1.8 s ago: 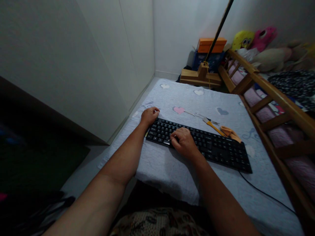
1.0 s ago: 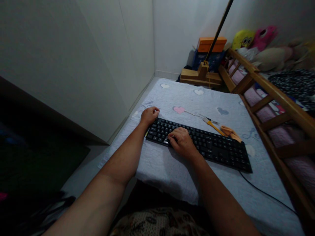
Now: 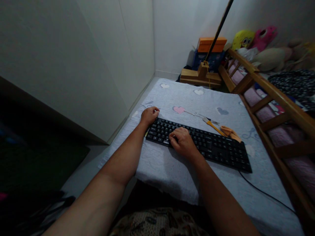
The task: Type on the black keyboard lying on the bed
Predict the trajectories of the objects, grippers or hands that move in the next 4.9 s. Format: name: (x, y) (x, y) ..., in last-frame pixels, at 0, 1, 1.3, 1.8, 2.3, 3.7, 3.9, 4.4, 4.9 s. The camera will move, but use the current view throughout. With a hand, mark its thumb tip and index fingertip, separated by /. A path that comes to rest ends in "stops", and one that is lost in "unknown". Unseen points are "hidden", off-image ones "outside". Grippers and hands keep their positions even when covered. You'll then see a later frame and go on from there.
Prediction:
right hand: (170, 137)/(169, 141) (168, 137)/(167, 141) (167, 138)/(166, 141) (167, 137)/(166, 140) (168, 136)/(167, 139) (169, 135)/(167, 138) (169, 134)/(167, 137) (168, 133)/(167, 136) (166, 132)/(165, 135)

